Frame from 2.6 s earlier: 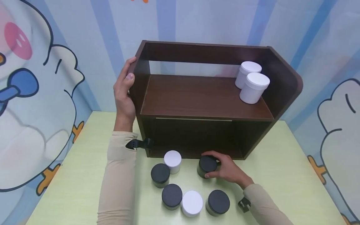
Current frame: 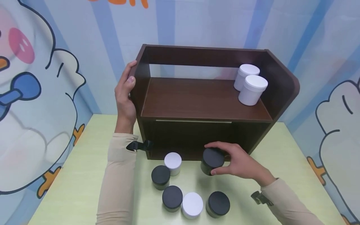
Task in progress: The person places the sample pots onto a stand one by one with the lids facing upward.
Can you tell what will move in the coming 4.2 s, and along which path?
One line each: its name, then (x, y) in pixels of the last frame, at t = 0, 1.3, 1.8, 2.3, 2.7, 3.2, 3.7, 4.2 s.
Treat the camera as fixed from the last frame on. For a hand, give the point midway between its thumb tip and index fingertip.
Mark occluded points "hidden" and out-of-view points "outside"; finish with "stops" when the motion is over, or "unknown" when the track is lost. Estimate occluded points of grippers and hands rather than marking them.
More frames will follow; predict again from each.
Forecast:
black sample pot: (213, 161) (219, 155) (223, 144) (224, 135) (223, 120) (221, 100) (223, 83) (221, 79)
right hand: (205, 156) (211, 150) (216, 140) (215, 130) (215, 116) (214, 95) (217, 78) (216, 73)

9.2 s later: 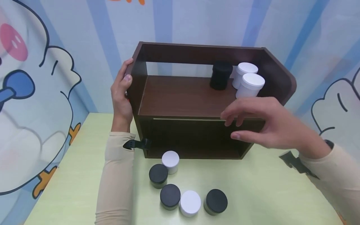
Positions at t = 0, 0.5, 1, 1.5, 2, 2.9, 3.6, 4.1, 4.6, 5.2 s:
black sample pot: (216, 202) (216, 202) (216, 202) (216, 202) (217, 202) (218, 202) (218, 192) (221, 182) (224, 176) (225, 158)
right hand: (223, 128) (215, 164) (211, 179) (208, 190) (207, 195) (209, 194) (208, 184) (211, 174) (213, 168) (212, 151)

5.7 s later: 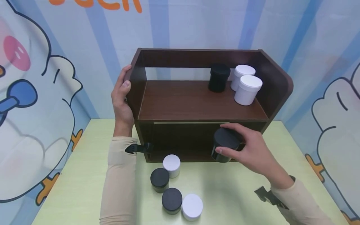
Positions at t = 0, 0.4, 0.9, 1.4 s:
black sample pot: (226, 144) (231, 133) (233, 116) (225, 102)
right hand: (215, 136) (220, 125) (224, 107) (218, 94)

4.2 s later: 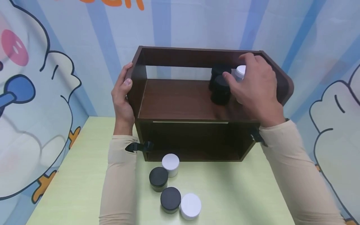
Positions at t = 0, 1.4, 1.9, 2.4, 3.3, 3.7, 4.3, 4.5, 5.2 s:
white sample pot: (191, 206) (191, 206) (191, 206) (190, 206) (192, 204) (194, 203) (196, 199) (196, 196) (197, 189)
right hand: (228, 71) (196, 167) (185, 189) (184, 201) (184, 199) (186, 198) (187, 192) (187, 188) (190, 180)

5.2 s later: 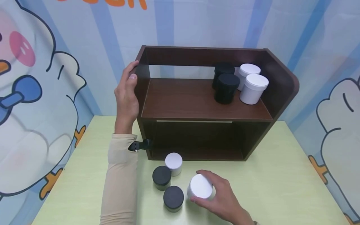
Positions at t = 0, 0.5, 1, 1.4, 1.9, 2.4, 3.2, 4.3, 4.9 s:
white sample pot: (200, 189) (204, 181) (205, 173) (206, 164) (207, 152) (207, 127) (199, 91) (198, 79) (199, 78)
right hand: (193, 179) (197, 173) (197, 165) (197, 156) (199, 145) (199, 123) (196, 86) (196, 73) (196, 71)

